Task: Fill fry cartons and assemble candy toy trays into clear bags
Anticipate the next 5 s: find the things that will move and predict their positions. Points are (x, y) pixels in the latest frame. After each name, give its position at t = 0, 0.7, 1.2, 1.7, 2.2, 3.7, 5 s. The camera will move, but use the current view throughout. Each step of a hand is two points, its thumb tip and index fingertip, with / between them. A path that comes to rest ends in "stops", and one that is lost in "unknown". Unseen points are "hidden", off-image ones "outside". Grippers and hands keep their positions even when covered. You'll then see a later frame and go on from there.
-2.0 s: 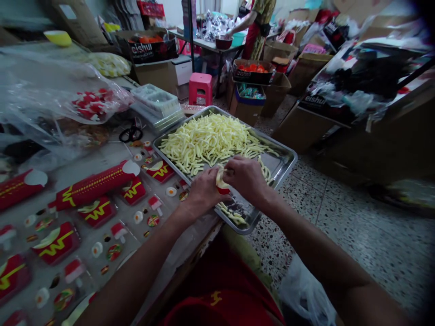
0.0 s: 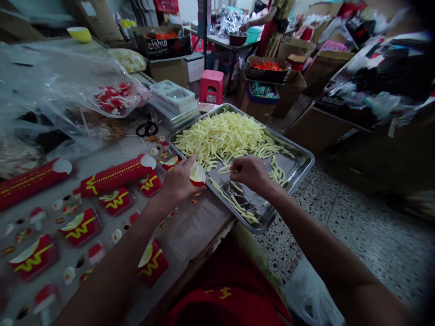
red fry carton: (197, 176) (214, 171) (180, 201) (184, 234) (182, 242) (188, 233) (188, 233)
red fry carton: hidden hidden hidden hidden hidden (204, 174) (229, 173)
left hand: (207, 187)/(200, 156) (218, 179)/(211, 150) (203, 201)/(170, 169) (143, 269)/(110, 234) (189, 257)/(171, 226) (207, 183)/(202, 158) (227, 182)/(228, 162)
right hand: (233, 175)/(231, 172) (215, 168)/(213, 164) (191, 205)/(183, 198) (184, 223)/(181, 225) (186, 228)/(181, 230) (257, 166)/(255, 166) (253, 177)/(249, 175)

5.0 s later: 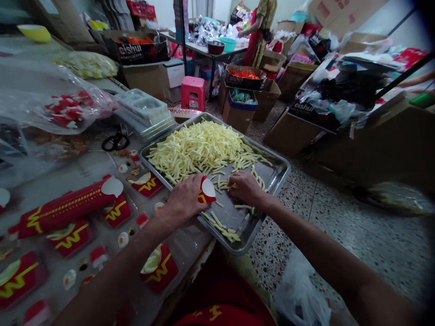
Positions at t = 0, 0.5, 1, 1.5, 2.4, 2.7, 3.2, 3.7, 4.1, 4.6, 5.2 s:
red fry carton: (207, 190) (219, 185) (202, 161) (189, 173) (186, 176) (186, 174) (193, 175) (199, 181) (205, 176) (205, 173) (211, 186)
left hand: (205, 200)/(205, 178) (218, 197)/(216, 177) (210, 173)/(201, 148) (198, 184)/(184, 159) (195, 188)/(182, 165) (196, 184)/(178, 165) (201, 183)/(186, 161) (205, 187)/(199, 169) (212, 184)/(203, 161) (216, 183)/(205, 158) (218, 197)/(210, 175)
right hand: (233, 190)/(229, 188) (233, 186)/(227, 186) (215, 160)/(209, 152) (214, 185)/(213, 176) (218, 187)/(213, 188) (215, 186)/(214, 184) (214, 168)/(219, 171) (203, 181)/(200, 185) (215, 172)/(208, 164) (247, 204)/(249, 203) (236, 191)/(238, 188)

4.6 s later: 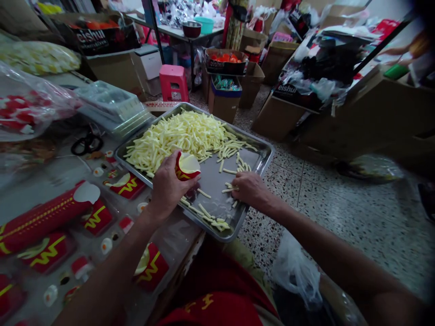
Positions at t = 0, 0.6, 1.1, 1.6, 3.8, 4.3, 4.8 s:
red fry carton: (187, 167) (197, 179) (188, 179) (165, 215) (177, 228) stops
stack of red fry cartons: (46, 220) (46, 220) (46, 220) (46, 220) outside outside outside
red fry carton: (96, 218) (96, 218) (96, 218) (96, 218) (96, 218) (101, 210) (92, 217)
left hand: (198, 176)/(183, 150) (203, 189)/(193, 169) (193, 187)/(186, 164) (165, 231)/(137, 197) outside (109, 216)/(95, 200) (99, 216)/(99, 213)
right hand: (234, 192)/(236, 191) (222, 180)/(223, 178) (190, 184)/(186, 184) (166, 220)/(166, 217) unknown

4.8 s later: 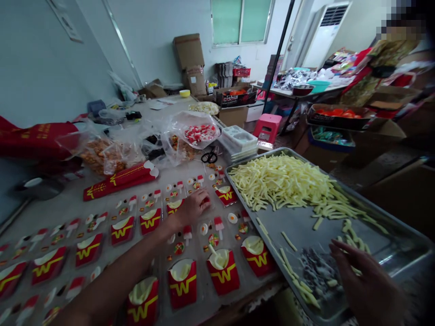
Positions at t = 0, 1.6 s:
left hand: (210, 204)/(211, 202) (323, 110)/(320, 101)
right hand: (336, 251)/(333, 242) (345, 220)/(337, 219)

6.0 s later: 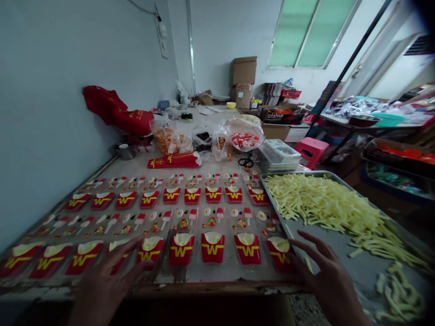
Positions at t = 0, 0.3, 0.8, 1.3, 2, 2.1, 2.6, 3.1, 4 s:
clear plastic bag: hidden hidden hidden (228, 137) outside outside outside outside outside
candy toy tray with fry carton: (58, 248) (58, 248) (58, 248) (58, 248) (58, 248) (58, 248) (58, 248) (58, 251) (36, 254)
left hand: (150, 248)/(149, 235) (198, 198)/(198, 192) (224, 171)/(225, 165) (225, 138)/(223, 138) outside/(132, 323) outside outside outside outside
right hand: (291, 252)/(288, 240) (299, 248)/(295, 240) unknown

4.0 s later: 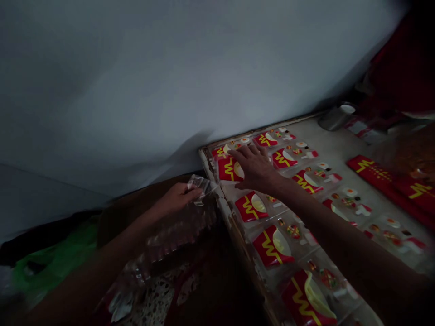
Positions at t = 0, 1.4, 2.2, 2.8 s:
clear plastic bag: (202, 188) (220, 213) (255, 212) (282, 209)
candy toy tray with fry carton: (239, 167) (263, 218) (285, 231) (293, 228)
left hand: (204, 192)/(201, 199) (222, 205)/(224, 191) (285, 214)/(314, 205) (279, 219)/(275, 218)
right hand: (236, 184)/(229, 152) (256, 241)/(246, 197) (273, 249)/(286, 204) (280, 237)/(305, 213)

